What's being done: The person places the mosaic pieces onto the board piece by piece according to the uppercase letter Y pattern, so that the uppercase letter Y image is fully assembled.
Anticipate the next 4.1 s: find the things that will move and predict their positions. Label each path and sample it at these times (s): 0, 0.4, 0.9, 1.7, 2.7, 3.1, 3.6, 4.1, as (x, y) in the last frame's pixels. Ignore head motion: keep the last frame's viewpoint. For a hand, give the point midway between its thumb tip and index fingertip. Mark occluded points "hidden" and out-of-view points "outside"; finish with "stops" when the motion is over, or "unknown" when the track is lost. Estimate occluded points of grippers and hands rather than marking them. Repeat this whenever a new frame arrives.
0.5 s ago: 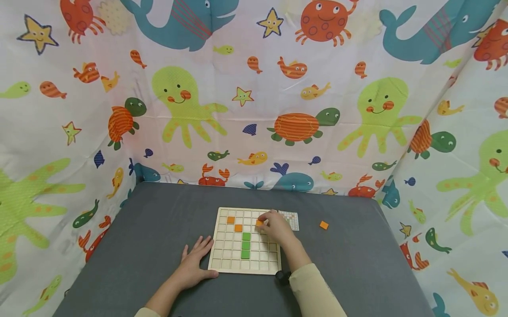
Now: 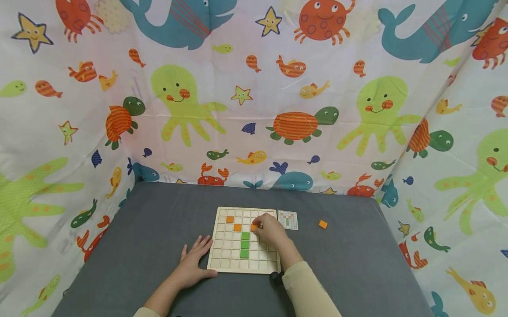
orange square mosaic tile: (323, 224) (323, 224) (323, 224) (323, 224) (322, 224) (323, 225) (321, 225) (296, 214)
right hand: (255, 227) (255, 228) (260, 223) (280, 219) (318, 220) (323, 224) (321, 225) (297, 215)

